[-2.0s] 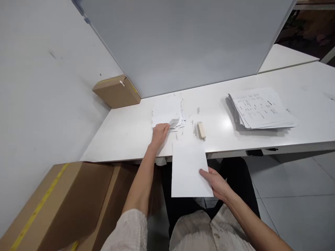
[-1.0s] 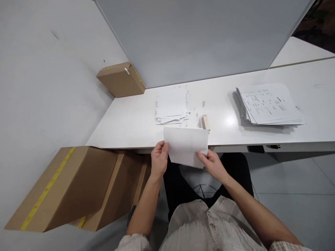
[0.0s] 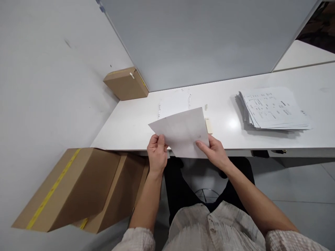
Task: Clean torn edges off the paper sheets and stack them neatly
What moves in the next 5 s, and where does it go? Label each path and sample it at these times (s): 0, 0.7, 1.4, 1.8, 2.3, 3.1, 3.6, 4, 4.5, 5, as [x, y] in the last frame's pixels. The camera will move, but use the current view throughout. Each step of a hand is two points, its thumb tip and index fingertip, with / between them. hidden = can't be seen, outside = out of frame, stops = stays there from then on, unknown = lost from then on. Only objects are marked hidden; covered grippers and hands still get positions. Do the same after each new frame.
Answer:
stack of torn-edged paper: [174, 105] [174, 105] [174, 105] [174, 105] [174, 105] [174, 105] [175, 110] [171, 116] [164, 125] [161, 126]
white paper sheets: [183, 133] [225, 165] [228, 160] [228, 160] [231, 162] [272, 107] stops
left hand: [163, 136]/[164, 140] [198, 133]/[206, 125] [198, 134]/[210, 130] [198, 134]/[210, 131] [198, 135]/[210, 128] [199, 135]/[205, 125] [167, 113]/[156, 113] unknown
right hand: [198, 142]/[195, 138] [236, 168]/[233, 166] [238, 162]/[235, 159] [238, 162]/[235, 158] [243, 164]/[239, 160] [301, 105]/[313, 100] [231, 147]/[228, 144] [247, 153]/[244, 151] [239, 157]/[236, 154] [214, 162]/[210, 159]

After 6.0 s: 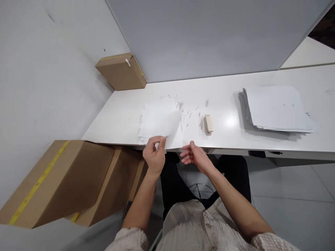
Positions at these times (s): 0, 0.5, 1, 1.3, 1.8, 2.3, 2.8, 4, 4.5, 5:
white paper sheets: [167, 128] [184, 144] [198, 162] [201, 166] [188, 163] [191, 131] [189, 131] [218, 166] [218, 166] [229, 167]
white paper sheet: hidden [162, 125] [163, 126] [175, 148] [182, 162] hidden hidden hidden hidden hidden
left hand: [167, 141]/[168, 142] [190, 162]/[190, 164] [159, 143]/[159, 146] [169, 160]/[169, 158] [172, 166]/[167, 156] [172, 135]/[172, 130] [171, 133]/[175, 131] [201, 156]/[204, 156] [201, 155]/[203, 157] [201, 145]/[203, 140]
right hand: [191, 140]/[182, 147] [202, 142]/[186, 146] [207, 162]/[202, 160] [212, 160]/[204, 160] [203, 167]/[197, 164] [200, 135]/[200, 130] [201, 132]/[199, 128] [229, 169]/[226, 166] [229, 169]/[225, 165] [240, 167]/[236, 164]

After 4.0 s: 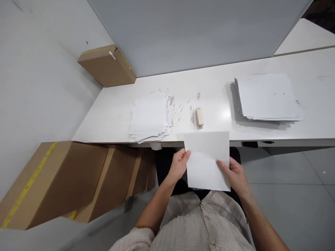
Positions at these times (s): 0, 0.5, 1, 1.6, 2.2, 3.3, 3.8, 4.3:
white paper sheets: [208, 160] [208, 159] [219, 160] [221, 152] [221, 151] [268, 98] stops
left hand: [191, 151]/[195, 150] [191, 150]/[194, 151] [191, 140]/[193, 135] [191, 126]/[202, 121] [190, 126]/[202, 122] [188, 127]/[195, 119] [160, 130]/[156, 122] [147, 122]/[149, 122]
right hand: [219, 162]/[217, 159] [219, 162]/[216, 158] [230, 160]/[226, 157] [230, 151]/[228, 149] [231, 150]/[228, 147] unknown

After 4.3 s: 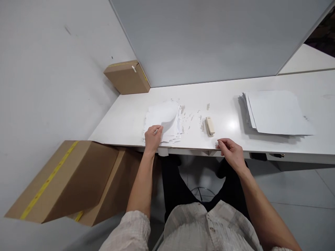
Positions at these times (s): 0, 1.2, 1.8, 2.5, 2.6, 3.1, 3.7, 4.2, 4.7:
white paper sheets: [163, 117] [212, 161] [234, 171] [232, 161] [232, 161] [234, 162] [289, 111] [278, 112] [278, 112]
left hand: [161, 128]/[163, 128] [195, 152]/[194, 161] [203, 139]/[206, 134] [200, 136]/[212, 130] [200, 136]/[212, 130] [200, 137]/[212, 129] [201, 135]/[207, 124] [179, 133]/[180, 127] [165, 131]/[167, 131]
right hand: [219, 142]/[218, 143] [219, 161]/[216, 159] [240, 165]/[237, 165] [239, 155]/[236, 154] [239, 155]/[237, 154] [243, 156]/[240, 152] [310, 103]/[320, 106] [232, 149]/[230, 147] [202, 168]/[198, 167]

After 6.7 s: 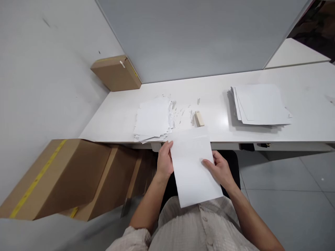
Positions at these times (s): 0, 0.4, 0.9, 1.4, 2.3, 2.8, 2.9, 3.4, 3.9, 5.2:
white paper sheets: [195, 169] [194, 157] [210, 145] [193, 148] [180, 124] [219, 160] [223, 158] [221, 149] [220, 148] [260, 103]
white paper sheet: [175, 139] [175, 136] [175, 159] [188, 145] hidden hidden hidden hidden hidden hidden
left hand: [172, 141]/[174, 142] [165, 138]/[166, 138] [167, 138]/[168, 136] [175, 139]/[171, 137] [158, 120]/[161, 125] [188, 130]/[191, 126] [191, 127]/[196, 121] [190, 129]/[201, 122] [189, 129]/[201, 123] [190, 130]/[195, 119]
right hand: [205, 158]/[204, 157] [213, 155]/[212, 161] [221, 154]/[216, 151] [206, 156]/[202, 149] [194, 127]/[191, 123] [229, 160]/[226, 157] [232, 158]/[229, 155] [230, 149]/[228, 147] [230, 148]/[228, 146] [281, 99]/[291, 97]

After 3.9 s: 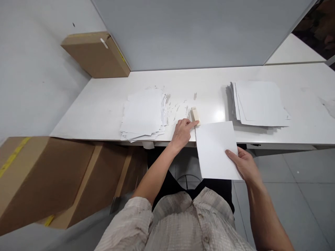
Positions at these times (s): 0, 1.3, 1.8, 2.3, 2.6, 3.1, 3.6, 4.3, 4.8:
white paper sheets: [217, 151] [264, 105] stops
white paper sheets: hidden hidden [142, 113] [148, 117] [166, 128] [172, 142] [186, 143] [180, 156] [179, 138]
paper sheet with a drawing: hidden hidden hidden hidden hidden [128, 133] [154, 143] [160, 153] [150, 133]
left hand: [185, 128]/[197, 122] [186, 129]/[192, 117] [148, 135]/[149, 130] [143, 134]/[142, 135] [158, 142]/[158, 145] [97, 155]/[104, 153] [135, 156]/[140, 155] [154, 159]/[160, 157] [158, 148]/[159, 143]
right hand: [227, 150]/[224, 148] [284, 101]/[292, 100] [200, 157]/[198, 153] [178, 155]/[175, 151] [180, 130]/[169, 134] [182, 149]/[181, 149] [200, 151]/[201, 145] [187, 160]/[190, 156] [195, 148]/[193, 144]

